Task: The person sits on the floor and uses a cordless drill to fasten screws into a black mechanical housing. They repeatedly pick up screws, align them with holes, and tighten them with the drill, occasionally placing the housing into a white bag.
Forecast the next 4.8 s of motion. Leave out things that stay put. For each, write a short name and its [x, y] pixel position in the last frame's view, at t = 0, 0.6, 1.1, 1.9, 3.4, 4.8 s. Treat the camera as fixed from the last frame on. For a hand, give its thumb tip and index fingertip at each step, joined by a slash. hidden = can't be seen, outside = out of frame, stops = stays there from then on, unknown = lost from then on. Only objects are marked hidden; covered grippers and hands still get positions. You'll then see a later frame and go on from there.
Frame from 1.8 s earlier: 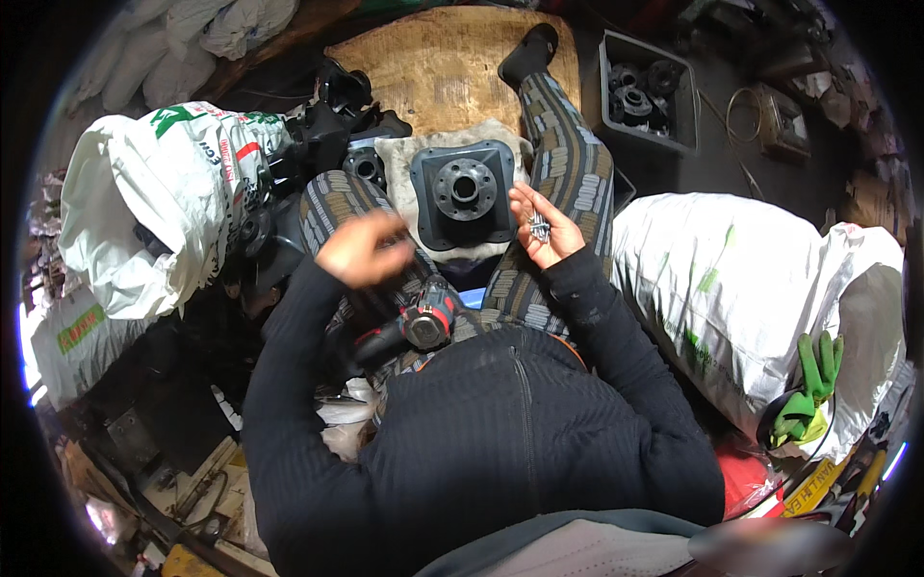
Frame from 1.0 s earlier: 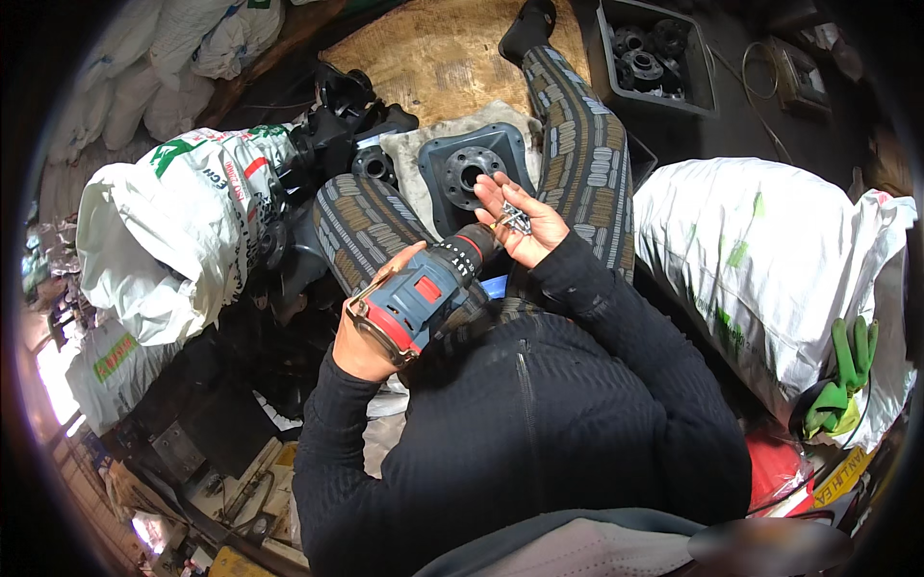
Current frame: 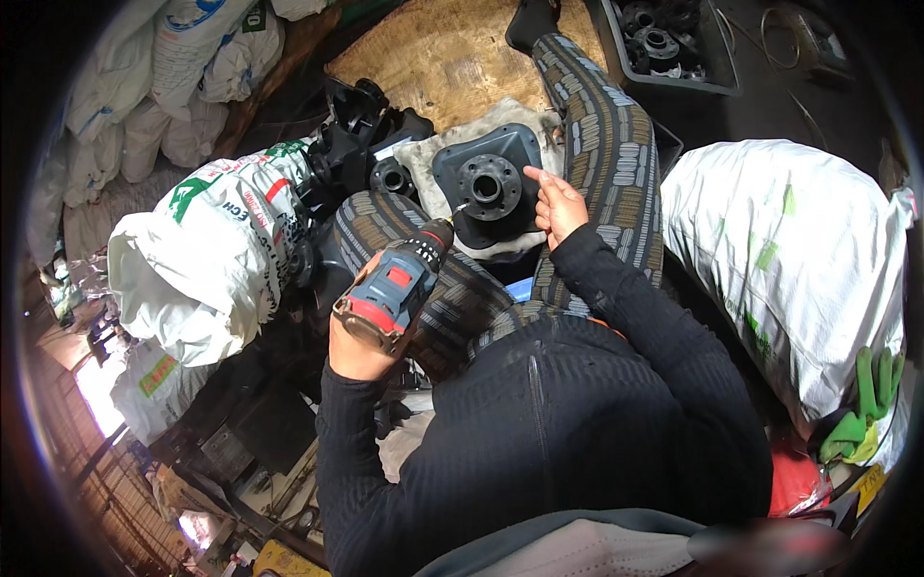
blue and red cordless drill: [396, 286] [400, 265] [409, 279] [424, 259] [451, 305] [458, 252]
handful of silver screws: [529, 213] [535, 188] [539, 207] [526, 190] [544, 222] [524, 182]
left hand: [416, 310]/[406, 270] [412, 298]/[415, 255] [426, 306]/[424, 268] [421, 294]/[425, 245] [454, 322]/[462, 293] [463, 285]/[457, 234]
right hand: [538, 175]/[522, 175] [504, 185]/[511, 197] [505, 201]/[510, 213] [497, 186]/[506, 189] [540, 195]/[526, 183] [499, 178]/[504, 178]

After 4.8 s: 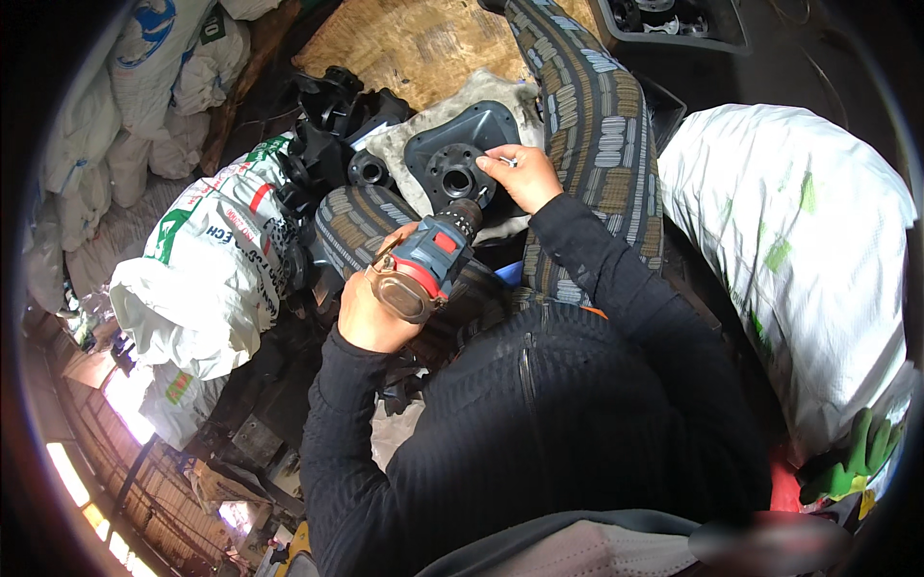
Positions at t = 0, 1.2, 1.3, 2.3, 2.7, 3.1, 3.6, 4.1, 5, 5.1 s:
blue and red cordless drill: [429, 260] [418, 297] [417, 303] [386, 307] [360, 250] [367, 225] [376, 212] [365, 218] [413, 307] [412, 307]
handful of silver screws: [507, 162] [538, 198] [534, 202] [522, 221] [523, 189] [523, 170] [523, 180] [527, 188] [513, 222] [513, 224]
left hand: [438, 293]/[427, 241] [440, 310]/[438, 286] [442, 314]/[440, 292] [411, 321]/[412, 302] [385, 271]/[378, 241] [384, 256]/[374, 215] [378, 247]/[383, 202] [392, 251]/[382, 213] [423, 318]/[431, 291] [422, 314]/[427, 284]
right hand: [478, 161]/[485, 157] [523, 170]/[501, 159] [521, 174]/[499, 164] [494, 197]/[480, 193] [514, 155]/[500, 145] [494, 161]/[492, 157] [493, 169]/[496, 164] [512, 155]/[496, 147] [504, 185]/[489, 179] [503, 185]/[484, 182]

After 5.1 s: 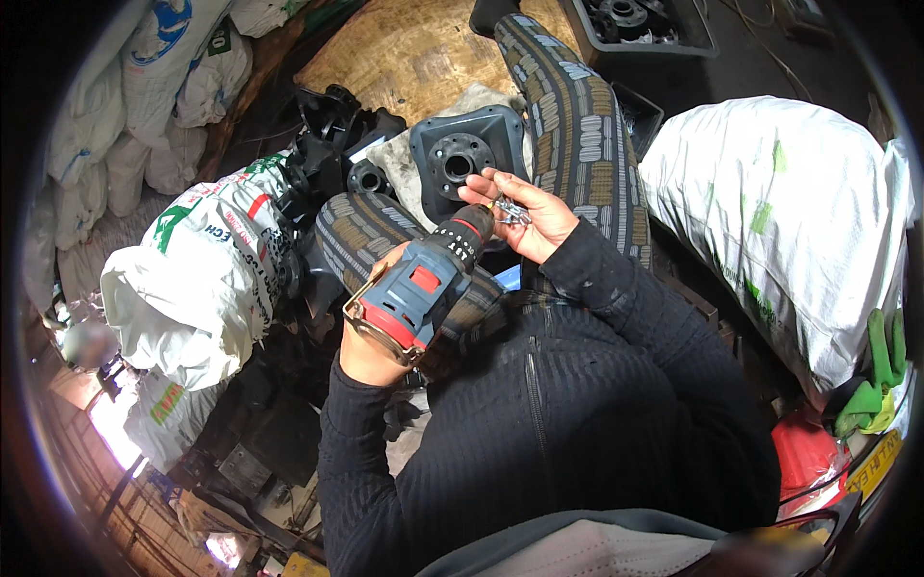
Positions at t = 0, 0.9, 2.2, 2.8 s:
blue and red cordless drill: [419, 287] [398, 206] [428, 170] [431, 339]
black square housing with round flange: [463, 156] [464, 152] [469, 147] [309, 258]
handful of silver screws: [513, 213] [515, 179] [509, 181] hidden
left hand: [426, 301]/[432, 267] [408, 242]/[404, 204] [431, 223]/[425, 174] [324, 323]/[313, 307]
right hand: [502, 177]/[484, 175] [492, 167]/[489, 166] [485, 175]/[485, 175] [354, 228]/[354, 235]

